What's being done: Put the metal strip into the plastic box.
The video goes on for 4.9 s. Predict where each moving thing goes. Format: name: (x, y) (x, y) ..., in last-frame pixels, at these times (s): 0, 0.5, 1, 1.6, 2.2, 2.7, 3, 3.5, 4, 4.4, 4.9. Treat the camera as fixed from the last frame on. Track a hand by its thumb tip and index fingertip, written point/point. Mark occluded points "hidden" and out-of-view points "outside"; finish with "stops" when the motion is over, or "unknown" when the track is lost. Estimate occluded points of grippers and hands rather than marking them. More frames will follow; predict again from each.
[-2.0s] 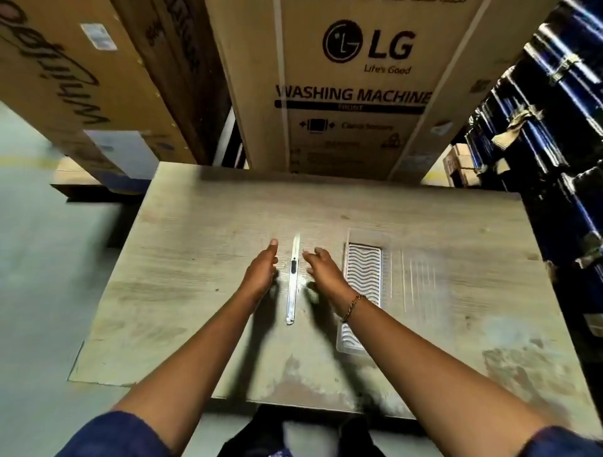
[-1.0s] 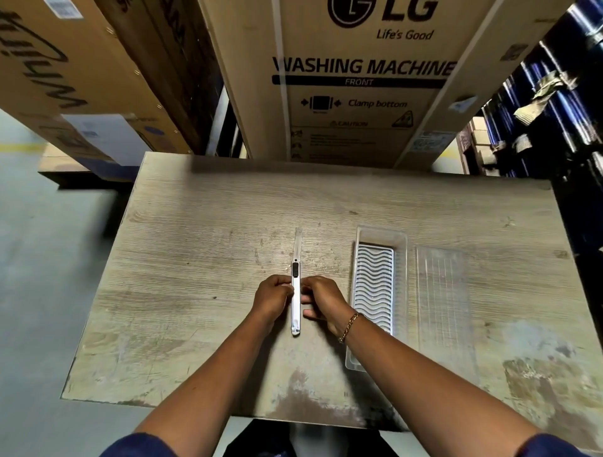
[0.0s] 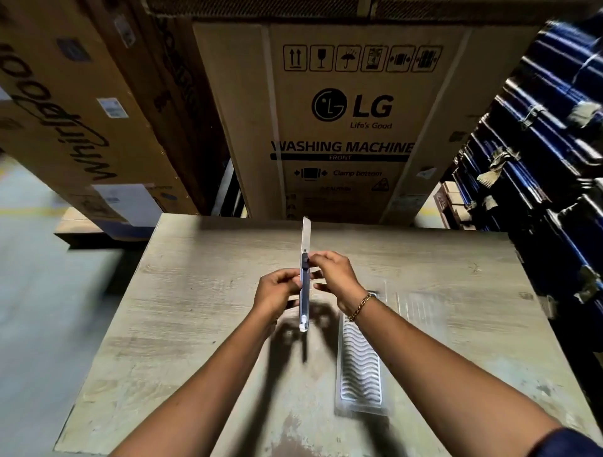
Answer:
silver metal strip (utility knife): (304, 287) (318, 259) (320, 254) (319, 245) (334, 249) (378, 271) (383, 290) (369, 329) (363, 344) (362, 351) hidden
left hand: (302, 285)/(308, 276) (313, 256)/(321, 246) (314, 247)/(321, 235) (313, 238)/(318, 227) (327, 242)/(334, 232) (369, 258)/(381, 258) (377, 268)/(388, 276) (367, 303)/(383, 314) (367, 312)/(383, 327) (373, 317)/(391, 339) (390, 303)/(400, 316)
right hand: (310, 257)/(305, 258) (316, 230)/(314, 233) (320, 248)/(316, 243) (327, 268)/(321, 258) (362, 237)/(344, 229) (407, 261)/(390, 255) (410, 276)/(394, 272) (387, 316)/(376, 308) (368, 335)/(365, 323) (364, 331)/(364, 324) (385, 314)/(384, 305)

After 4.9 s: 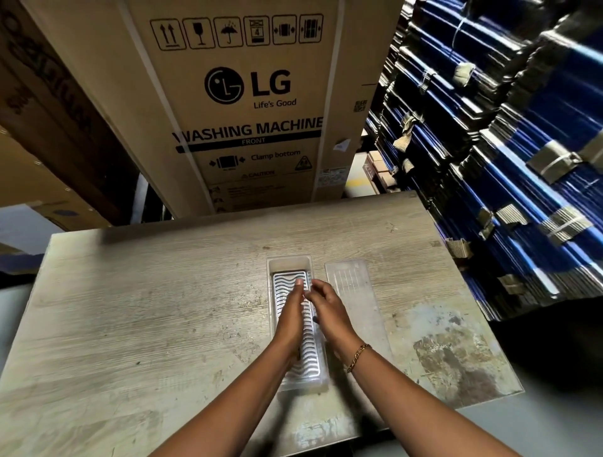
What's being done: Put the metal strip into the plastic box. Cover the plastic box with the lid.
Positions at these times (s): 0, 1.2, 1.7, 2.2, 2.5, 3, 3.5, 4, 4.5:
translucent plastic lid: (358, 316) (364, 317) (353, 280) (298, 304) (294, 318) stops
left hand: (305, 279)/(321, 289) (344, 289)/(353, 302) (314, 254)/(326, 266) (250, 280)/(268, 294) (249, 297)/(265, 308) (258, 304)/(270, 307) (288, 345)/(279, 316) (288, 348)/(278, 317) (286, 307)/(278, 280)
right hand: (304, 290)/(306, 281) (383, 307)/(378, 309) (381, 278)/(371, 279) (326, 301)/(318, 306) (321, 317)/(316, 321) (319, 318)/(319, 309) (298, 348)/(308, 314) (299, 348)/(308, 316) (297, 307)/(307, 278)

